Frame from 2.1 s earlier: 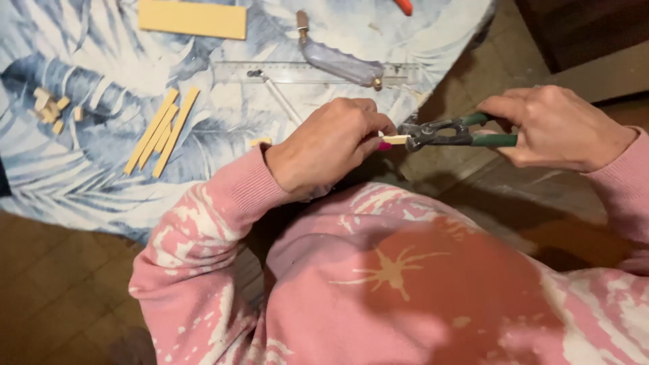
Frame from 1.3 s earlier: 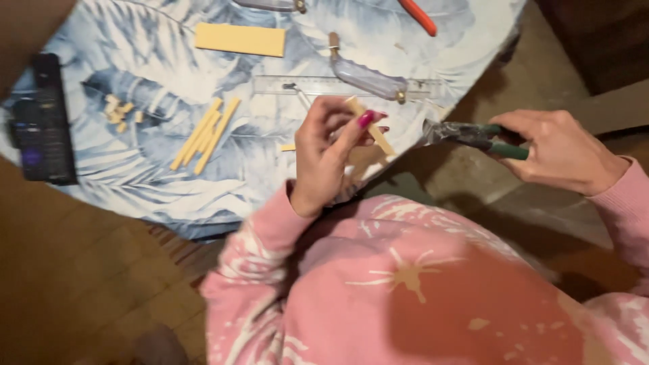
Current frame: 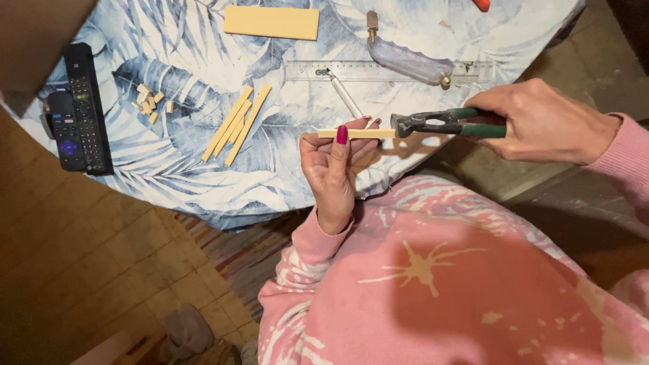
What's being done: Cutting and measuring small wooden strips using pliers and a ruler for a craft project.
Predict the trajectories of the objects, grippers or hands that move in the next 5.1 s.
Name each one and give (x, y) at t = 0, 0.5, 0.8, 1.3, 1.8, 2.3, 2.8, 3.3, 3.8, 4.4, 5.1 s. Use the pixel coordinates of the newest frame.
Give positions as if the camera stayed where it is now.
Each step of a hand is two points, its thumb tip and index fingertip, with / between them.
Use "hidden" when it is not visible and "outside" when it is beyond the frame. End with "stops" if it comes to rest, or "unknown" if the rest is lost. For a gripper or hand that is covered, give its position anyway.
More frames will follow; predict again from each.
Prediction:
green-handled nippers: (446, 123) (450, 122) (453, 126) (451, 136) (451, 136) (450, 136) (448, 136) (450, 137) (449, 137) (448, 136) (439, 131)
medium yellow strip: (357, 134) (358, 134) (360, 134) (362, 138) (362, 140) (361, 142) (360, 141) (359, 142) (361, 142) (362, 142) (349, 145)
left hand: (340, 134)/(333, 134) (343, 135)/(336, 134) (343, 135)/(336, 134) (345, 138)/(339, 138) (346, 140)/(339, 139) (345, 141)/(338, 140) (344, 143)/(337, 140) (343, 142)/(337, 139) (346, 144)/(337, 141) (347, 144)/(339, 142) (365, 145)/(370, 133)
right hand: (482, 134)/(469, 112) (486, 128)/(484, 116) (495, 132)/(478, 113) (484, 146)/(469, 117) (484, 145)/(467, 119) (480, 144)/(468, 119) (482, 142)/(465, 117) (478, 143)/(471, 127) (483, 142)/(464, 119) (480, 142)/(462, 119) (475, 134)/(454, 109)

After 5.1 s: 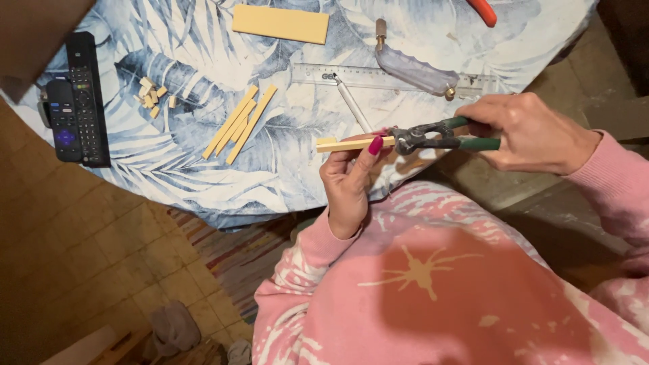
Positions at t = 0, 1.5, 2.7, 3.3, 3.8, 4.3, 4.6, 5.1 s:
medium yellow strip: (356, 145) (348, 144) (346, 144) (344, 146) (343, 145) (346, 146) stops
right hand: (481, 141)/(462, 115) (473, 138)/(459, 117) (472, 138)/(455, 115) (468, 138)/(451, 116) (464, 139)/(448, 118) (472, 140)/(450, 115) (472, 140)/(451, 117) (469, 140)/(453, 121)

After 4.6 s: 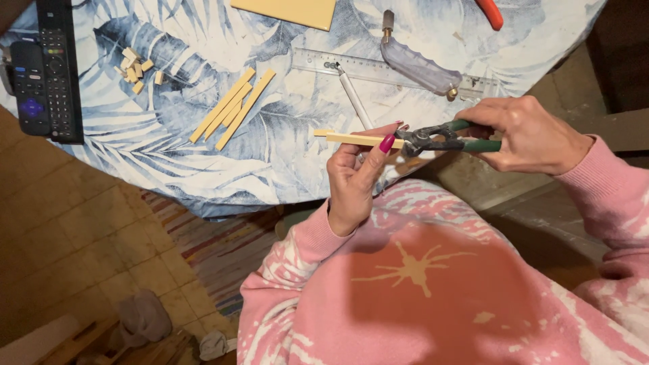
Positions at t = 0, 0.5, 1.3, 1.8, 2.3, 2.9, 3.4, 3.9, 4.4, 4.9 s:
green-handled nippers: (448, 138) (450, 139) (463, 120) (503, 111) (546, 168) (483, 158) (427, 148) (446, 138) (465, 146) (490, 157)
medium yellow strip: (365, 141) (366, 141) (324, 133) (307, 133) (319, 132) stops
long yellow strip: (245, 109) (245, 109) (245, 109) (245, 109) (245, 109) (245, 109) (261, 124) (327, 141) (396, 145) (420, 161)
left hand: (383, 147)/(392, 127) (384, 147)/(393, 127) (341, 142)/(344, 143) (348, 168)/(332, 148) (453, 189)/(439, 126) (241, 157)/(224, 141) (259, 120)/(258, 109) (323, 119)/(335, 106) (390, 153)/(401, 144) (415, 164)/(426, 165)
right hand: (479, 146)/(461, 119) (476, 145)/(463, 124) (472, 131)/(474, 104) (473, 135)/(470, 120) (549, 191)/(504, 158) (477, 181)/(433, 165) (415, 172)/(400, 147) (430, 159)/(419, 146) (491, 157)/(479, 127) (514, 176)/(513, 131)

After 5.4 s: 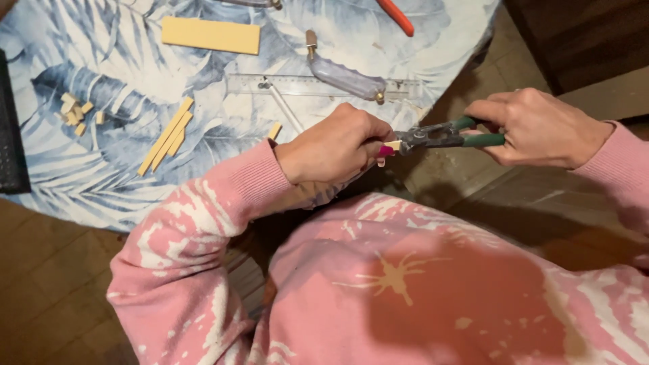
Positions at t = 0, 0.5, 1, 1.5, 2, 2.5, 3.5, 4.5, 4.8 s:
green-handled nippers: (449, 135) (462, 137) (435, 127) (417, 132) (425, 130) (449, 128) (397, 103) (374, 107) (364, 120)
long yellow strip: (387, 147) (401, 147) (314, 129) (312, 134) (318, 132) (338, 124) (258, 142) stops
short yellow strip: (176, 143) (176, 143) (176, 143) (176, 143) (176, 143) (176, 143) (176, 143) (185, 159) (198, 136)
left hand: (381, 147)/(389, 146) (399, 148)/(401, 149) (274, 127)/(267, 103) (270, 139)/(260, 125) (277, 135)/(270, 121) (300, 122)/(294, 112) (128, 151)/(119, 151) (172, 177)/(167, 160) (194, 157)/(178, 129)
right hand: (469, 140)/(472, 122) (492, 145)/(491, 124) (455, 139)/(447, 116) (440, 147)/(432, 118) (455, 141)/(443, 118) (481, 137)/(478, 119) (387, 127)/(377, 133) (361, 146)/(357, 134) (359, 148)/(349, 137)

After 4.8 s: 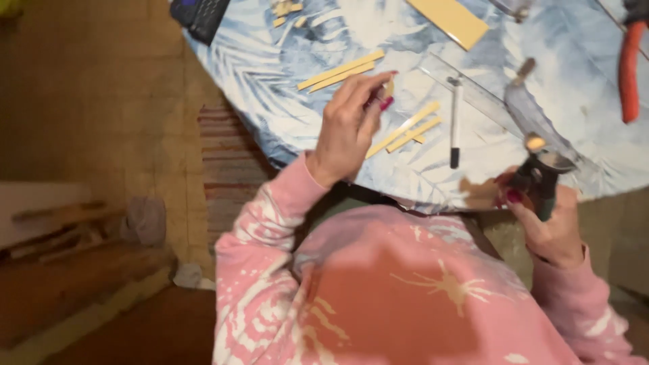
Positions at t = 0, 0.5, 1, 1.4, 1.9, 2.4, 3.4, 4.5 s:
green-handled nippers: (537, 179) (589, 213) (595, 231) (602, 241) (607, 251) (625, 252) (591, 231) (592, 241)
short yellow strip: (388, 89) (522, 163) (534, 184) (545, 192) (558, 199) (558, 192) (528, 202) (538, 210)
left hand: (375, 105)/(388, 76) (528, 167)/(528, 151) (539, 189)/(538, 174) (549, 196)/(550, 181) (565, 204)/(567, 190) (563, 199)/(577, 179) (536, 200)/(545, 185) (547, 208)/(558, 196)
right hand: (510, 199)/(506, 183) (612, 242)/(621, 215) (620, 268)/(628, 235) (627, 275)/(633, 252) (630, 286)/(633, 261) (638, 278)/outside (608, 258)/(624, 235) (612, 266)/(630, 255)

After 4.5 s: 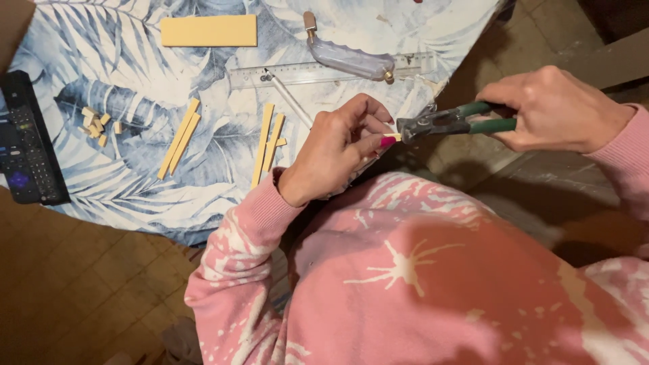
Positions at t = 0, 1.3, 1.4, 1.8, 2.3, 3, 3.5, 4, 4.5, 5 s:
green-handled nippers: (454, 121) (462, 127) (461, 127) (462, 129) (464, 130) (466, 129) (466, 130) (466, 132) (469, 132) (472, 128)
short yellow strip: (390, 138) (401, 140) (401, 140) (402, 141) (404, 143) (407, 141) (407, 143) (409, 145) (415, 145) (420, 144)
left hand: (383, 139)/(383, 123) (397, 140)/(388, 132) (395, 140)/(389, 130) (397, 142)/(389, 130) (399, 144)/(391, 133) (399, 142)/(391, 133) (403, 145)/(393, 134) (405, 147)/(394, 135) (401, 145)/(397, 136) (408, 145)/(404, 135)
right hand: (481, 128)/(486, 109) (489, 133)/(478, 114) (490, 134)/(476, 112) (487, 137)/(476, 112) (492, 136)/(477, 114) (492, 135)/(477, 111) (494, 139)/(478, 112) (492, 138)/(479, 114) (493, 135)/(485, 115) (500, 138)/(490, 106)

